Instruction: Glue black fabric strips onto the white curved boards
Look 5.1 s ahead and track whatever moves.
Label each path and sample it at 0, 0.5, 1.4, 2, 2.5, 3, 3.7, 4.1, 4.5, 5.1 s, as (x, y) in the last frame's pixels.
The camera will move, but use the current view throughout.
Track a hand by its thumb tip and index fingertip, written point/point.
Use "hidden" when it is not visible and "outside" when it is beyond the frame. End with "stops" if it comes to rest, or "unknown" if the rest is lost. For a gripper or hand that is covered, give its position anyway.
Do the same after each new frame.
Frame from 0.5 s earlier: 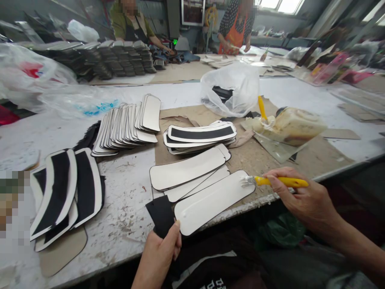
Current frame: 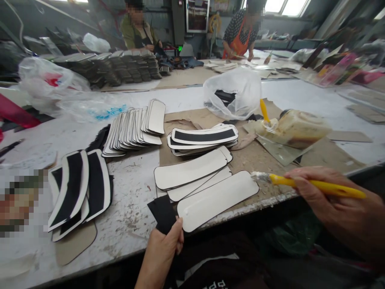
yellow-handled glue brush: (304, 185) (244, 211) (249, 214) (213, 208) (218, 195) (226, 195) (262, 178) stops
white curved board: (218, 200) (215, 209) (215, 209) (216, 202) (211, 200) (214, 199) (216, 197) (216, 195) (214, 195) (214, 197)
bunch of black fabric strips: (163, 214) (157, 234) (183, 259) (159, 215) (161, 214) (164, 212) (165, 213) stops
black fabric strip: hidden hidden (236, 231) (214, 227) (203, 210) (205, 211) (214, 199) stops
left hand: (183, 215)/(179, 241) (174, 237)/(184, 244) (210, 274)/(211, 279) (180, 217)/(177, 229) (177, 216)/(174, 231) (182, 212)/(176, 235) (184, 211)/(177, 241) (185, 213)/(178, 243) (184, 214)/(181, 246) (185, 209)/(180, 244)
right hand: (296, 181)/(291, 178) (223, 218)/(229, 225) (245, 186)/(246, 191) (204, 216)/(215, 221) (197, 202)/(198, 206) (206, 209)/(210, 207) (240, 179)/(243, 179) (239, 179)/(241, 179) (238, 180)/(242, 180) (236, 180)/(242, 180)

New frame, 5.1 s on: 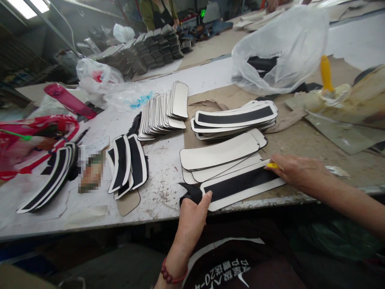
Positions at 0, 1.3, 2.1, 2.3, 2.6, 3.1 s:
yellow-handled glue brush: (306, 169) (315, 158) (322, 181) (333, 183) (338, 188) (339, 195)
white curved board: (242, 184) (246, 182) (244, 183) (245, 183) (252, 186) (247, 191)
bunch of black fabric strips: (191, 193) (191, 192) (187, 191) (184, 192) (181, 189) (177, 192)
black fabric strip: (242, 184) (244, 183) (242, 183) (244, 183) (250, 186) (245, 190)
left hand: (210, 191)/(205, 220) (212, 189)/(206, 220) (209, 190)/(199, 216) (206, 191)/(195, 212) (204, 193)/(193, 207) (204, 195)/(195, 213)
right hand: (270, 167)/(277, 168) (290, 157)/(298, 162) (282, 167)/(299, 175) (292, 165)/(308, 172) (310, 164)/(314, 172) (304, 166)/(310, 183)

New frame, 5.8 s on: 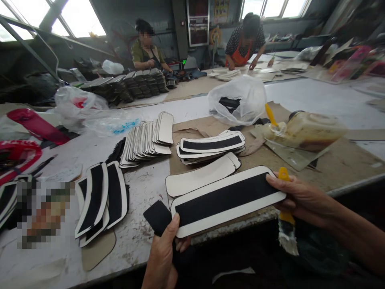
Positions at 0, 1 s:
yellow-handled glue brush: (286, 210) (251, 130)
white curved board: (227, 200) (210, 139)
bunch of black fabric strips: (159, 218) (158, 153)
black fabric strip: (227, 200) (210, 140)
left hand: (180, 214)/(176, 214) (175, 146)/(169, 158)
right hand: (265, 178)/(278, 193) (239, 131)/(252, 138)

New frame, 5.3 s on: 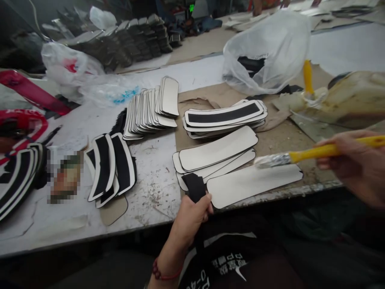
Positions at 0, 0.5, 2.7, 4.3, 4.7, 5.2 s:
yellow-handled glue brush: (319, 153) (253, 186) hidden (344, 198) (230, 186) (222, 183)
white curved board: (254, 183) (246, 186) (250, 190) (250, 190) (251, 185) (248, 183)
bunch of black fabric strips: (195, 187) (192, 192) (180, 213) (180, 218) (189, 193) (190, 190)
black fabric strip: hidden hidden hidden (319, 216) (234, 199) (229, 194)
left hand: (213, 194)/(211, 212) (208, 200)/(208, 220) (199, 216)/(210, 221) (208, 221)/(202, 219) (209, 200)/(209, 206) (209, 199)/(206, 212)
right hand: (319, 147)/(314, 152) (260, 178)/(256, 177) unknown

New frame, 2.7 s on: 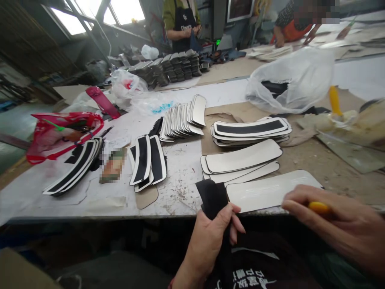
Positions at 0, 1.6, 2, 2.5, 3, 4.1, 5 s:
yellow-handled glue brush: hidden (372, 202) (254, 189) (245, 188) (309, 192) (308, 178) (324, 171)
white curved board: (274, 193) (274, 193) (276, 188) (273, 187) (270, 190) (265, 192) (271, 188)
bunch of black fabric strips: (212, 199) (209, 207) (215, 189) (216, 188) (215, 189) (220, 187) (221, 188)
black fabric strip: hidden (347, 218) (258, 201) (252, 198) (268, 197) (264, 191) (271, 188)
left hand: (230, 202)/(238, 211) (235, 212)/(227, 214) (234, 199)/(233, 204) (233, 197)/(231, 208) (233, 197)/(230, 217) (236, 193)/(234, 216) (237, 194)/(234, 216)

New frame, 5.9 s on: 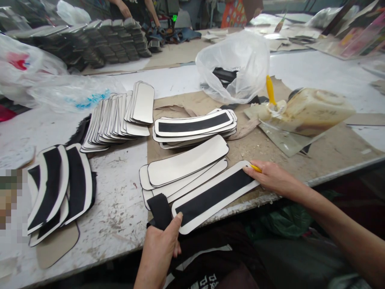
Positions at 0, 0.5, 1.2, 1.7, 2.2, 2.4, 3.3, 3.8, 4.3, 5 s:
yellow-handled glue brush: (257, 169) (258, 169) (258, 166) (278, 182) (280, 192) (276, 195) (285, 216) (273, 214) (268, 196) hidden
white curved board: (215, 196) (215, 196) (216, 196) (221, 198) (216, 197) (210, 200) (209, 213) (212, 207) (211, 197) (209, 195)
bunch of black fabric strips: (159, 210) (160, 210) (160, 210) (151, 217) (138, 228) (136, 231) (130, 240) (133, 233) (125, 225) (128, 218)
black fabric strip: (215, 196) (215, 196) (215, 196) (220, 197) (215, 196) (208, 199) (208, 212) (211, 206) (210, 196) (208, 193)
left hand: (182, 211)/(175, 250) (181, 211)/(175, 248) (181, 213)/(175, 246) (177, 218)/(164, 247) (163, 221)/(158, 245) (160, 223)/(153, 254) (162, 232)/(152, 253) (156, 229)/(143, 258) (156, 218)/(149, 244) (145, 212)/(140, 249)
right hand: (244, 168)/(247, 175) (244, 166)/(251, 177) (242, 166)/(249, 174) (251, 163)/(253, 172) (248, 169)/(261, 178) (246, 176)/(264, 183) (250, 188)/(264, 197) (253, 177)/(267, 192) (244, 171)/(249, 180) unknown

